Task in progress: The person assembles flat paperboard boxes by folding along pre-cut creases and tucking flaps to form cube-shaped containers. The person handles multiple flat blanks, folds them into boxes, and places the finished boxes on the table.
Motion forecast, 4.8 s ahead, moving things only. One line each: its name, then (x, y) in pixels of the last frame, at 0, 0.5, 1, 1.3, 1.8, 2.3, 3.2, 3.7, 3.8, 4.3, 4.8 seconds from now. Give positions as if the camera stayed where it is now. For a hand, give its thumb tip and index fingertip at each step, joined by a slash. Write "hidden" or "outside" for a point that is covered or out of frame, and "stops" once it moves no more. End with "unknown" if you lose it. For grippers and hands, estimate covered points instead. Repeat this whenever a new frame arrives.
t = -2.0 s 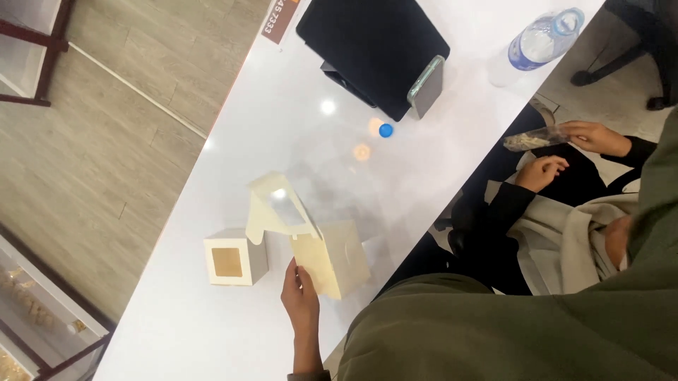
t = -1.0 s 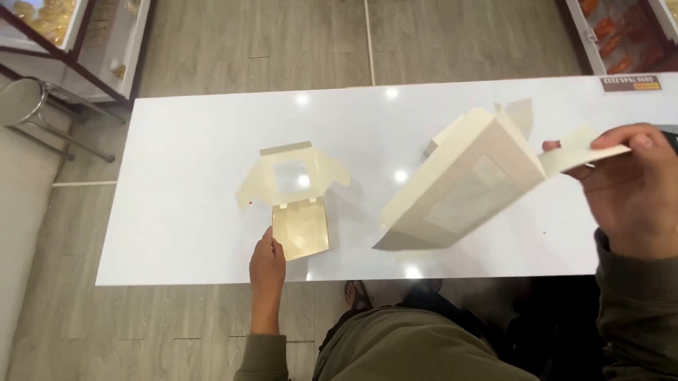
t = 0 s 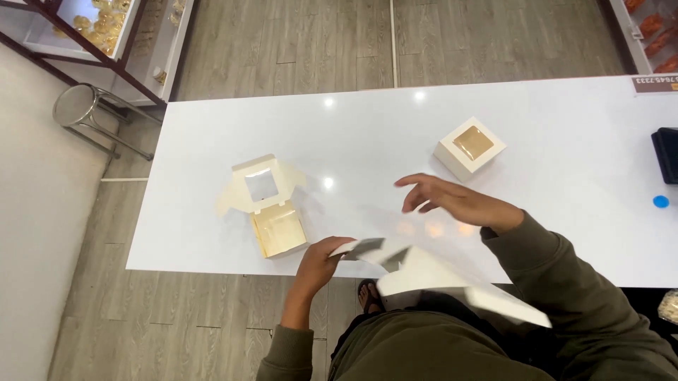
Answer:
flat die-cut paperboard box blank: (434, 275) (379, 216) (367, 188) (367, 188) (367, 188) (354, 173) (348, 195) (354, 202) (353, 202) (357, 203) (369, 210)
left hand: (345, 250)/(355, 241) (350, 244)/(343, 246) (349, 244)/(331, 240) (345, 256)/(335, 243) (342, 252)/(335, 231) (336, 252)/(340, 228) (347, 268)/(351, 237) (349, 280)/(350, 244) (349, 280)/(346, 241) (355, 283)/(350, 245) (346, 269)/(353, 257)
right hand: (426, 181)/(404, 188) (439, 264)/(438, 260) (410, 256)/(417, 248) (404, 245)/(424, 234) (390, 235)/(404, 219) (410, 183)/(418, 181) (372, 274)/(357, 250) (377, 282)/(369, 248) (376, 281)/(373, 244) (375, 285)/(365, 254) (386, 272)/(380, 261)

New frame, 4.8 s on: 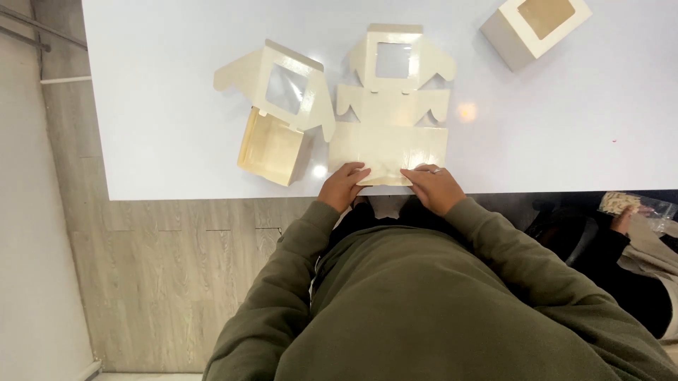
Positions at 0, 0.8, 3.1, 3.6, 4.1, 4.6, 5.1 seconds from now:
flat die-cut paperboard box blank: (390, 114) (390, 110) (360, 103) (360, 103) (384, 102) (382, 96) (373, 101)
left hand: (363, 183)/(371, 169) (366, 161)/(355, 145) (372, 211)/(385, 208) (328, 166)/(316, 156) (378, 157)/(355, 128) (384, 171)/(373, 139) (228, 134)/(222, 123)
right hand: (409, 186)/(403, 174) (402, 166)/(415, 151) unknown

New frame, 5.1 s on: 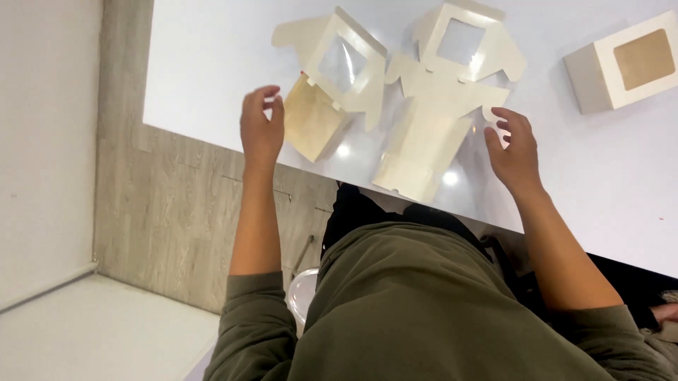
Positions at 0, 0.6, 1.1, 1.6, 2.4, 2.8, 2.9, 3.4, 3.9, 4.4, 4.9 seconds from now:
cream paperboard box with window lid: (326, 91) (342, 105) (303, 97) (315, 102) (298, 123) (294, 138) (292, 148) (320, 124) (336, 126) (332, 125) (320, 117)
left hand: (284, 101)/(281, 88) (294, 115)/(301, 107) (257, 91)/(243, 53) (259, 75)/(267, 67) (277, 110)/(284, 102) (285, 123)/(292, 114) (292, 128)/(297, 116) (300, 169)/(301, 91) (338, 158)/(307, 94) (328, 141)/(294, 89) (278, 128)/(278, 88)
right hand: (487, 131)/(493, 109) (359, 105)/(384, 81) (341, 111)/(369, 71) (352, 97)/(364, 67) (322, 106)/(324, 116) (319, 107)/(314, 120) (306, 113)/(307, 128) (341, 119)/(344, 120) (338, 131)/(345, 138) (347, 133)/(348, 138) (277, 130)/(290, 104)

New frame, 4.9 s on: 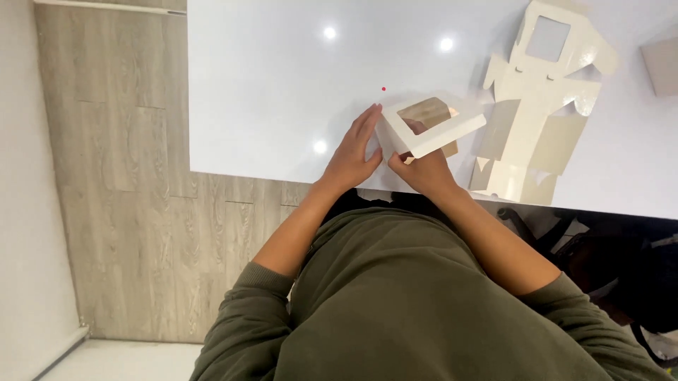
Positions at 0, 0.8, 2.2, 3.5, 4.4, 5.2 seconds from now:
cream paperboard box with window lid: (424, 129) (387, 127) (400, 110) (514, 79) (347, 136) (316, 147)
left hand: (380, 148)/(383, 104) (381, 159)/(351, 96) (355, 119)/(347, 81) (485, 117)/(455, 63) (282, 130)/(329, 115) (261, 129)/(304, 120)
right hand: (395, 152)/(400, 120) (376, 138)/(393, 134) (360, 132)/(381, 114) outside/(667, 69) (391, 164)/(403, 109) (326, 199)/(359, 128)

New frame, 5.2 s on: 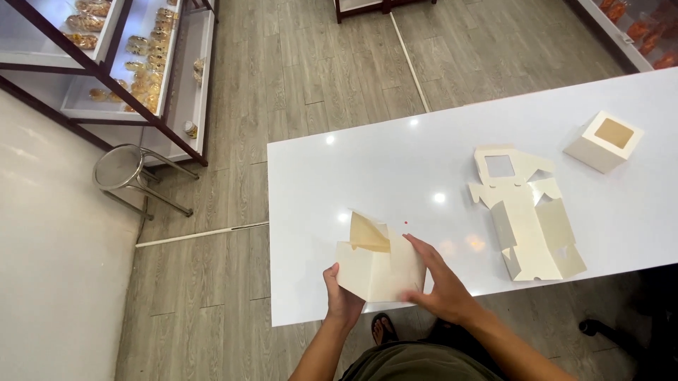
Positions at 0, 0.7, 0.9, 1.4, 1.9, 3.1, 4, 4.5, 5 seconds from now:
cream paperboard box with window lid: (379, 262) (397, 259) (396, 263) (401, 267) (400, 269) (402, 257) (392, 253) stops
left hand: (337, 264)/(364, 251) (367, 284)/(351, 229) (366, 281)/(355, 234) (387, 277)/(372, 248) (385, 266)/(379, 248) (406, 283)/(392, 250) (392, 279)/(394, 260) (385, 277)/(387, 258) (385, 278)/(384, 258)
right hand: (401, 292)/(406, 238) (411, 293)/(423, 236) (415, 294)/(424, 235) (410, 290)/(409, 247) (409, 272)/(412, 250) (429, 282)/(408, 260) (420, 277)/(398, 259) (412, 276)/(391, 260) (409, 278)/(389, 262)

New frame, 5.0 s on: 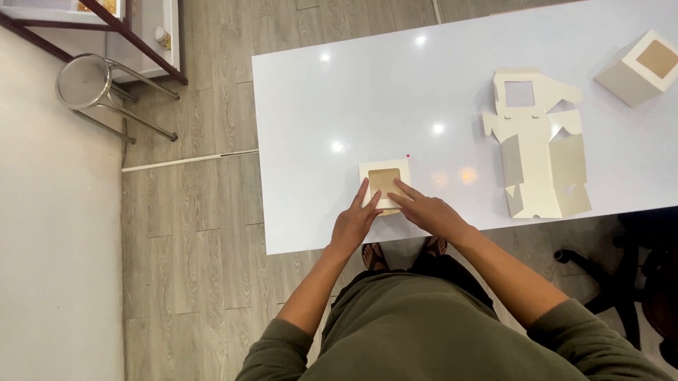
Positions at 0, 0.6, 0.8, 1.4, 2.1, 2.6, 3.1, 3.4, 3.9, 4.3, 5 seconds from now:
cream paperboard box with window lid: (386, 186) (385, 187) (385, 188) (383, 186) (337, 154) stops
flat die-cut paperboard box blank: (534, 143) (534, 143) (534, 143) (534, 143) (534, 143) (523, 127) (484, 136) (468, 139) (498, 152) (502, 183) (419, 176)
left hand: (382, 212)/(382, 191) (381, 212)/(380, 188) (382, 213)/(379, 190) (375, 212)/(373, 193) (438, 168)/(426, 152) (488, 171)/(478, 142) (456, 172)/(459, 150) (469, 188)/(459, 170) (483, 173)/(481, 141) (484, 186)/(482, 184) (448, 193)/(448, 186)
right hand: (406, 211)/(387, 195) (404, 213)/(385, 196) (400, 216)/(386, 198) (404, 214)/(385, 198) (598, 173)/(599, 163) (560, 178)/(548, 161) (501, 230)/(488, 208) (484, 215)/(477, 190) (565, 166)/(560, 163) (529, 179)/(531, 163) (452, 199)/(442, 181)

